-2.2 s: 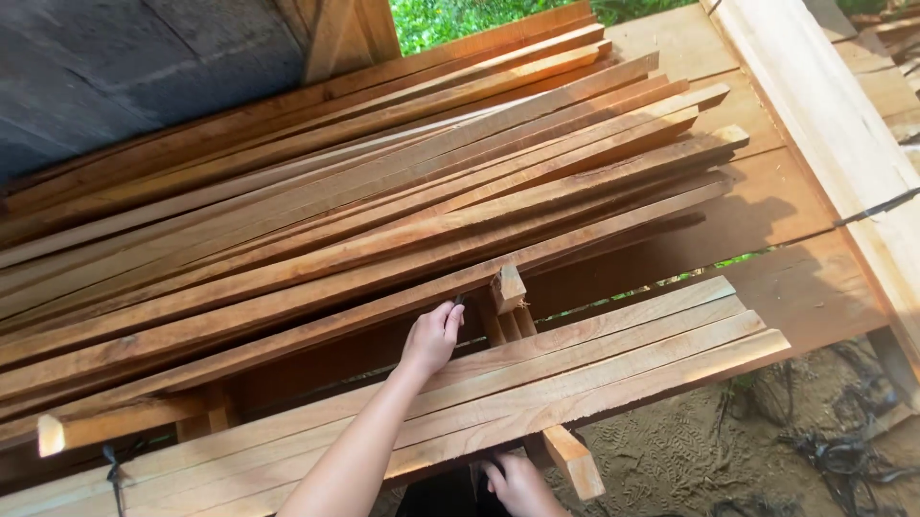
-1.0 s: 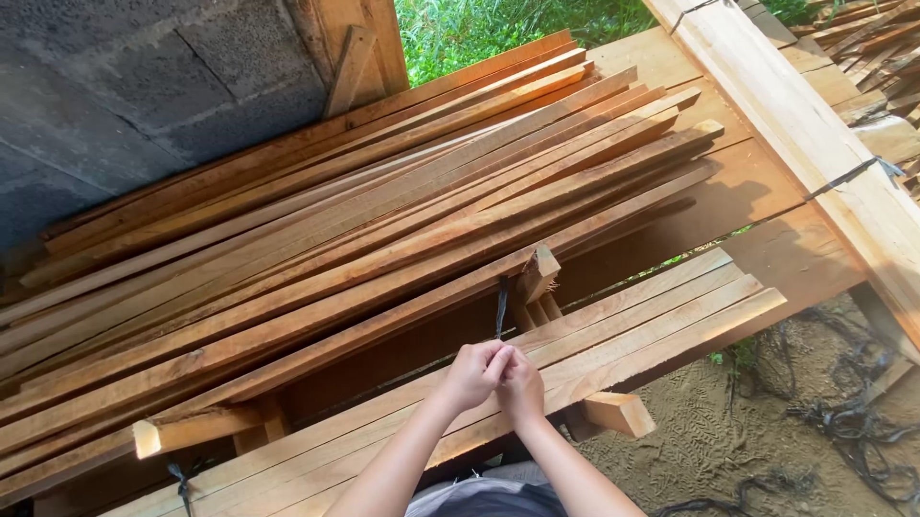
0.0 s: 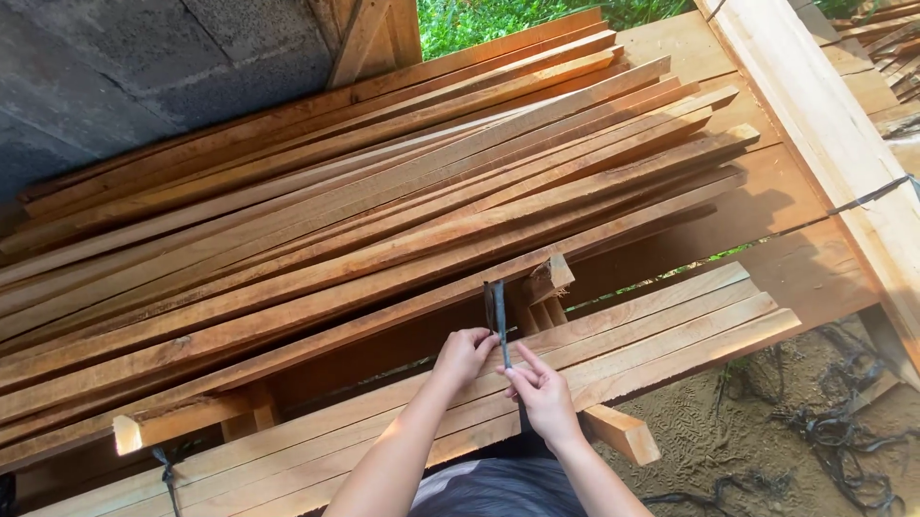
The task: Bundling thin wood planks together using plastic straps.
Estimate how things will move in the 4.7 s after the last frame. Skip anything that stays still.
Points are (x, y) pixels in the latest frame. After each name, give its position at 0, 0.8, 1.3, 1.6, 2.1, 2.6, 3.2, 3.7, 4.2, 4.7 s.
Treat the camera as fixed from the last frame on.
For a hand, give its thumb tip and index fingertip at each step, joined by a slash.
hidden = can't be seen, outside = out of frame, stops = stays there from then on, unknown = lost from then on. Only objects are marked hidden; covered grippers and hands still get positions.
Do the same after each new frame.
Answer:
left hand: (493, 340)/(493, 343) (491, 357)/(483, 373) (494, 348)/(495, 357) (502, 359)/(498, 368) (491, 351)/(484, 340) (497, 344)/(500, 350) (496, 356)/(498, 351) (492, 341)/(497, 350) (475, 327)/(484, 345) (493, 344)/(499, 353)
right hand: (513, 375)/(517, 348) (496, 335)/(492, 328) (501, 360)/(496, 353) (510, 360)/(501, 356) (500, 357)/(492, 368) (506, 348)/(499, 353) (510, 366)/(497, 350) (504, 370)/(494, 361) (501, 378)/(494, 374) (505, 386)/(500, 375)

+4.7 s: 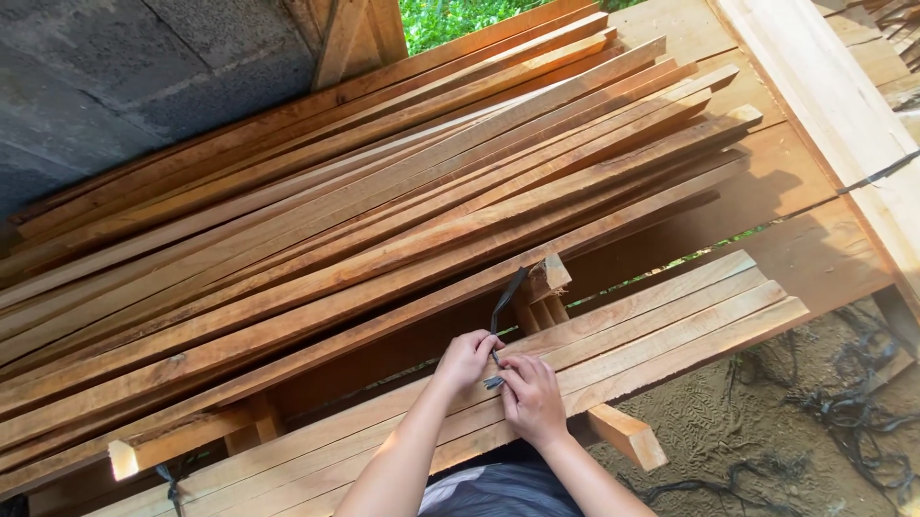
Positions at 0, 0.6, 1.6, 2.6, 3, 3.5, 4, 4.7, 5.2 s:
left hand: (490, 339)/(497, 348) (486, 328)/(495, 343) (479, 319)/(486, 327) (492, 315)/(500, 328) (482, 320)/(491, 325) (496, 350)/(494, 346) (495, 318)/(500, 338) (481, 316)/(490, 321) (468, 319)/(480, 336)
right hand: (503, 383)/(498, 372) (499, 354)/(497, 342) (495, 375)/(493, 368) (498, 370)/(494, 359) (497, 372)/(495, 363) (499, 374)/(497, 365) (497, 371)/(496, 362) (501, 370)/(495, 362) (512, 361)/(501, 356)

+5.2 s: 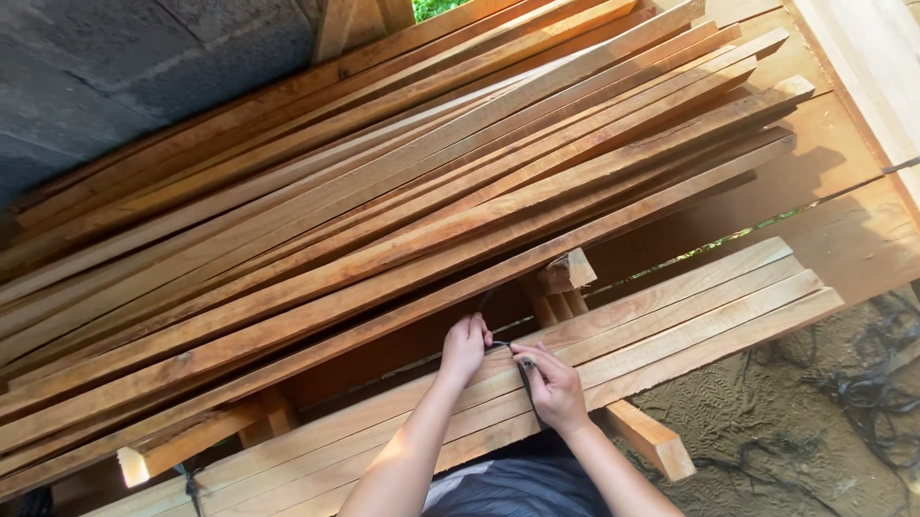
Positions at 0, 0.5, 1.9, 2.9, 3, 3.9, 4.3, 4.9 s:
left hand: (474, 320)/(486, 338) (475, 330)/(488, 339) (485, 348)/(487, 338) (502, 344)/(504, 340) (503, 344)/(504, 339) (511, 336)/(503, 327) (511, 334)/(508, 344) (506, 321)/(504, 335)
right hand: (520, 368)/(509, 362) (495, 347)/(500, 348) (500, 348)/(494, 355) (510, 348)/(502, 338) (510, 348)/(504, 340) (514, 345)/(505, 349) (495, 354)/(502, 356) (509, 355)/(518, 361)

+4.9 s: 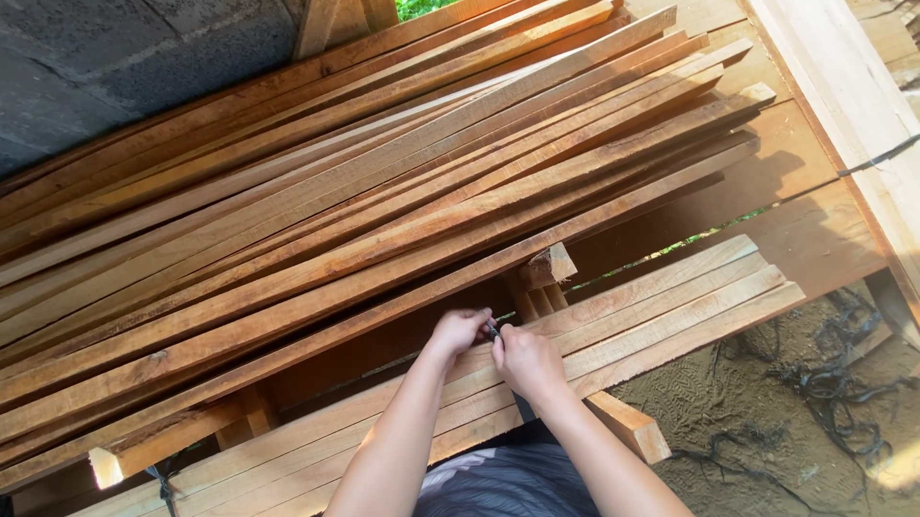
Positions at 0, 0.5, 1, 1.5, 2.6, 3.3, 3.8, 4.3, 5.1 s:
bundle of thin wood planks: (345, 445) (345, 445) (345, 445) (345, 445) (345, 445) (345, 438) (337, 421) (347, 426) (332, 421)
black plastic strap: (494, 337) (494, 344) (501, 349) (497, 349) (483, 387) (483, 387) (483, 387) (483, 387) (438, 367)
left hand: (494, 311)/(492, 325) (484, 302)/(488, 316) (488, 327)/(485, 324) (501, 344)/(499, 345) (465, 357)/(463, 350) (421, 446)/(369, 405) (392, 450)/(369, 404) (376, 470)/(340, 428) (362, 462)/(335, 411)
right hand: (498, 344)/(507, 350) (500, 360)/(505, 365) (490, 313)/(493, 324) (485, 305)/(482, 319) (482, 310)/(485, 296) (474, 403)/(495, 348) (494, 416)/(490, 363) (512, 407)/(487, 362) (464, 421)/(471, 339)

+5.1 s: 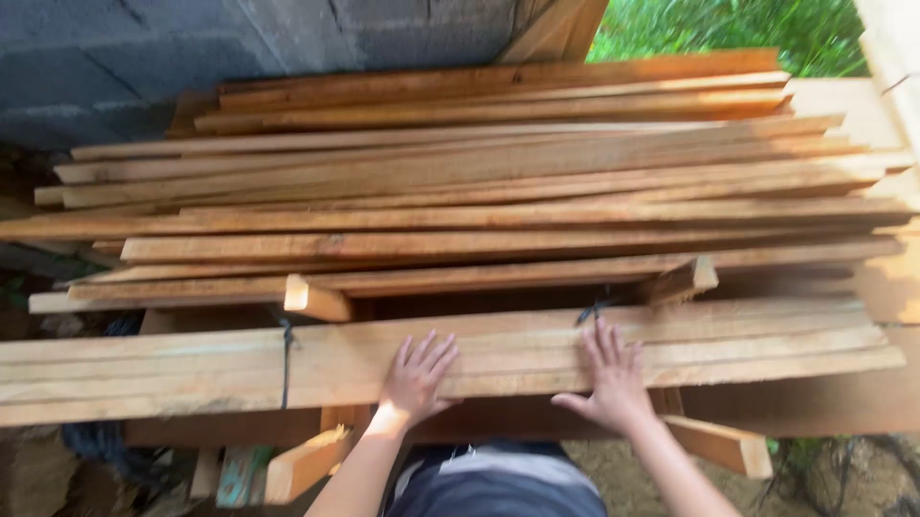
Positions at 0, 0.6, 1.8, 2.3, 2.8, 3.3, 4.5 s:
bundle of thin wood planks: (438, 359) (451, 360) (460, 402) (468, 400) (476, 391) (505, 396) (470, 401)
black plastic strap: (594, 316) (606, 303) (654, 412) (688, 413) (690, 390) (736, 395) (701, 415)
left hand: (458, 401)/(456, 345) (437, 402)/(433, 411) (453, 422)/(458, 406) (520, 449)/(533, 452) (622, 344)/(602, 364) (653, 348)/(617, 356) (559, 364)/(550, 377)
right hand: (554, 398)/(586, 326) (469, 341)/(493, 323) (512, 419)/(514, 377) (505, 420)/(516, 368) (658, 416)/(622, 405) (703, 372)/(645, 354) (567, 418)/(559, 442)

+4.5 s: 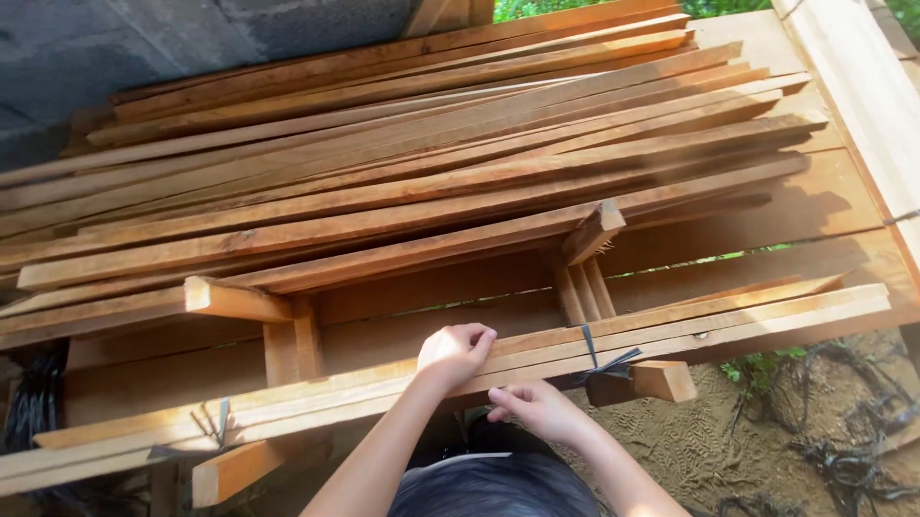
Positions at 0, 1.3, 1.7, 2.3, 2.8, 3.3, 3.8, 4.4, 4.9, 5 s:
bundle of thin wood planks: (410, 385) (408, 386) (408, 385) (406, 394) (397, 366) (398, 348) (410, 339) (434, 326) (432, 332) (428, 334)
black plastic strap: (597, 365) (565, 374) (563, 362) hidden hidden (542, 310) (568, 309) (574, 290) stops
left hand: (487, 335)/(483, 349) (304, 410)/(342, 390) (302, 407)/(339, 392) (344, 413)/(369, 417) (357, 386)/(369, 388) (386, 366)/(404, 384) (511, 284)/(490, 277) (519, 285)/(479, 303) (516, 371)/(517, 277) (507, 363)/(514, 283)
right hand: (495, 388)/(494, 413) (317, 386)/(347, 381) (299, 368)/(315, 368) (387, 366)/(414, 371) (374, 328)/(428, 333) (395, 302)/(403, 297) (553, 327)/(552, 363) (582, 304)/(565, 310) (586, 298)/(563, 303) (586, 298)/(565, 303)

